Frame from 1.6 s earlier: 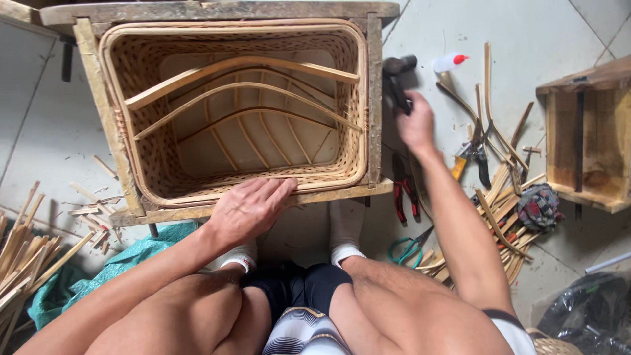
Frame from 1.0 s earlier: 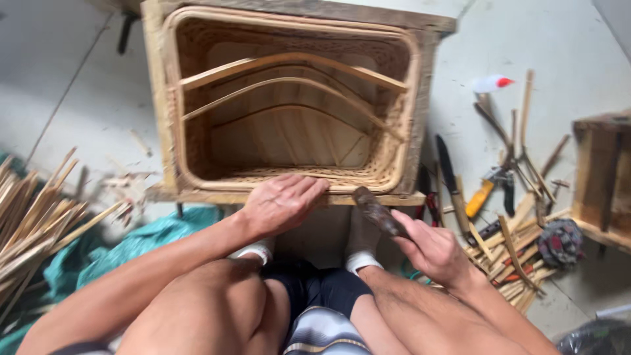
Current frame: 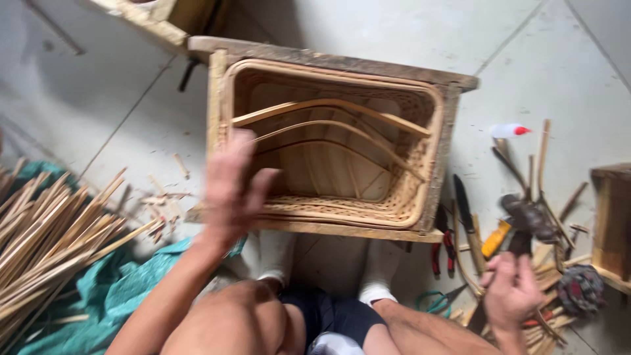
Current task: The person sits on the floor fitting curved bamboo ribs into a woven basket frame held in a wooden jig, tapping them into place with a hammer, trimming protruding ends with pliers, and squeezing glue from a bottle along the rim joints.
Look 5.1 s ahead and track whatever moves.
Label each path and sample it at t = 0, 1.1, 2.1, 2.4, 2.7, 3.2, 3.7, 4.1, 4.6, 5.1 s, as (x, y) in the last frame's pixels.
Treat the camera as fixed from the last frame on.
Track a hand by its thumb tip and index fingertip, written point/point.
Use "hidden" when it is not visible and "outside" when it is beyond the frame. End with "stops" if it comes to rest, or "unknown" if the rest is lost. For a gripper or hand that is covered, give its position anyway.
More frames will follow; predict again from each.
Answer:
ball-peen hammer: (527, 219) (214, 125) (511, 176) (489, 107) (491, 109) (458, 257) (435, 244) (431, 238) stops
thin curved bamboo rib: (531, 182) (531, 182) (531, 182) (531, 182) (531, 182) (531, 182) (531, 182) (544, 211) (605, 193) (432, 173)
left hand: (274, 178)/(251, 144) (253, 159)/(231, 143) (342, 121)/(318, 62) (392, 69)/(383, 63) (389, 65)/(380, 67) (390, 124)/(383, 61) (285, 251)/(300, 206) (279, 246)/(298, 209) (290, 250)/(313, 209) (321, 240)/(328, 221)
right hand: (505, 255)/(493, 267) (267, 157)/(252, 121) (495, 221)/(489, 206) (475, 153)/(469, 137) (478, 154)/(474, 138) (433, 281)/(453, 270) (411, 272)/(423, 261) (556, 199)/(553, 197) outside (450, 119)/(460, 96)

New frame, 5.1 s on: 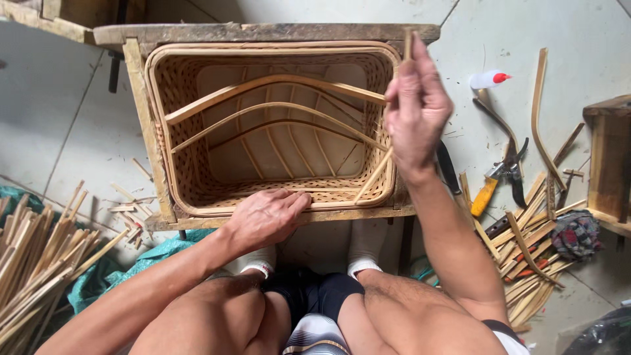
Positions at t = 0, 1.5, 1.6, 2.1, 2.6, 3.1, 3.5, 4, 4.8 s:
thin curved bamboo rib: (396, 138) (387, 146) (388, 148) (390, 163) (402, 125) stops
curved bamboo rib: (564, 150) (564, 150) (564, 150) (564, 150) (564, 150) (568, 152) outside (378, 137) (373, 136)
left hand: (298, 222)/(302, 202) (366, 72)/(332, 39) (365, 71)/(332, 38) (359, 74)/(327, 41) (338, 86)/(320, 30) (261, 238)/(264, 193) (272, 228)/(284, 192) (303, 227)/(305, 199) (304, 229)/(306, 203)
right hand: (411, 73)/(419, 44) (374, 87)/(377, 60) (375, 90)/(378, 63) (372, 89)/(375, 61) (420, 119)/(426, 97) (561, 127)/(574, 128) outside (375, 76)/(387, 37) (365, 81)/(371, 47)

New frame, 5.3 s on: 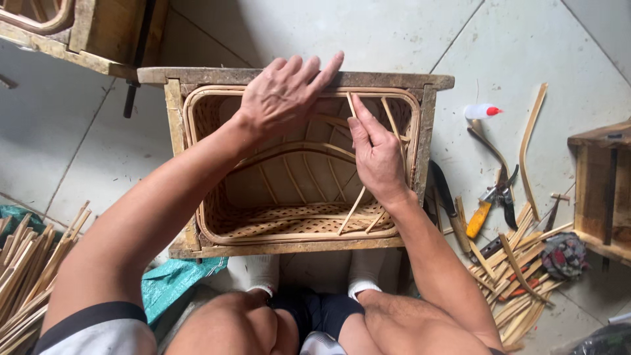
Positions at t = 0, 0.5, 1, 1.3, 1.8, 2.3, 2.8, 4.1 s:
curved bamboo rib: (367, 173) (363, 173) (361, 195) (359, 190) (380, 160) stops
curved bamboo rib with dark side: (496, 154) (496, 154) (496, 154) (496, 154) (484, 143) (483, 207) (346, 171) (329, 196)
left hand: (315, 91)/(341, 44) (305, 93)/(353, 86) (285, 110)/(337, 94) (292, 113)/(335, 95) (270, 262)/(277, 225) (283, 248)/(288, 226) (285, 249)/(290, 229) (269, 112)/(301, 91)
right hand: (346, 112)/(350, 81) (336, 114)/(337, 90) (327, 123)/(325, 99) (323, 142)/(336, 108) (470, 136)/(476, 128) (515, 166)/(497, 157) (343, 114)/(353, 88) (290, 149)/(299, 113)

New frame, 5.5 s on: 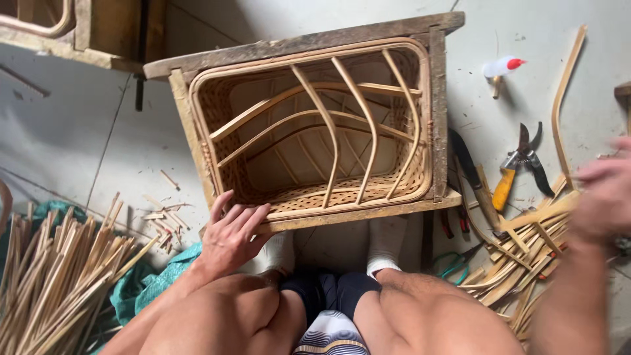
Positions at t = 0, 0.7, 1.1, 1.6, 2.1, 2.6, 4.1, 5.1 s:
pale curved bamboo rib: hidden (313, 138) (308, 134) (299, 142) (290, 130) stops
left hand: (271, 229)/(268, 203) (291, 230)/(287, 207) (276, 172)/(266, 145) (252, 79)/(279, 55) (248, 124)/(257, 95) (259, 260)/(268, 230) (259, 238)/(272, 222) (264, 234)/(277, 219)

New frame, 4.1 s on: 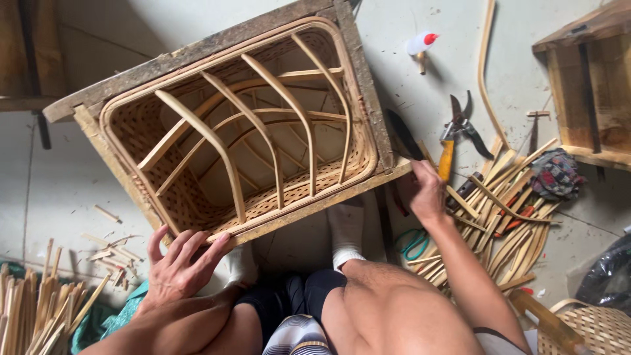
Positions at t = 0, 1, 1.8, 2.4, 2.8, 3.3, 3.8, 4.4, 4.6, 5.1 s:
ball-peen hammer: hidden (403, 198) (306, 218) (207, 236) (174, 159) (144, 158) (102, 89) outside outside (289, 3)
left hand: (217, 249)/(225, 231) (221, 244)/(228, 227) (223, 234)/(228, 215) (150, 201)/(159, 181) (155, 198)/(163, 179) (156, 198)/(160, 179) (161, 199)/(164, 181) (98, 41)/(96, 39) outside/(147, 53) outside/(145, 57)
right hand: (414, 170)/(408, 156) (405, 223)/(414, 215) (335, 228)/(314, 202) (239, 243)/(215, 215) (207, 184)/(183, 153) (173, 172)/(149, 139) (124, 113)/(108, 76) (346, 21)/outside (303, 48)/(294, 7) (313, 48)/(300, 13)

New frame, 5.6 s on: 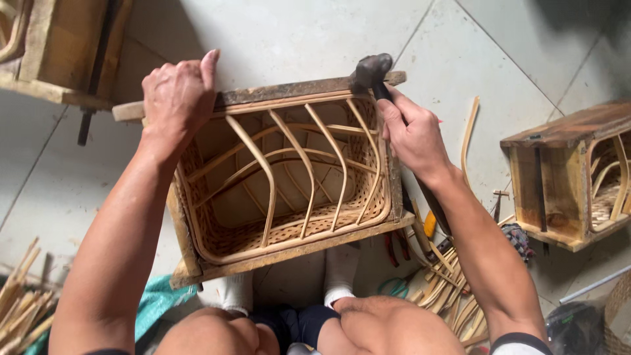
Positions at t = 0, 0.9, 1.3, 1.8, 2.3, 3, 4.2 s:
ball-peen hammer: (372, 73) (419, 192) (428, 226) (387, 242) (372, 262) (359, 247) hidden
left hand: (213, 49)/(201, 93) (219, 289)/(247, 256) (228, 283)/(249, 253) (235, 277)/(246, 250) (224, 278)/(227, 244) (204, 278)/(209, 248) (233, 263)/(226, 240)
right hand: (386, 104)/(380, 88) (421, 223)/(414, 214) (425, 250)/(417, 247) (397, 268)/(397, 252) (371, 285)/(381, 275) (357, 271)/(370, 257) (475, 183)/(483, 171)

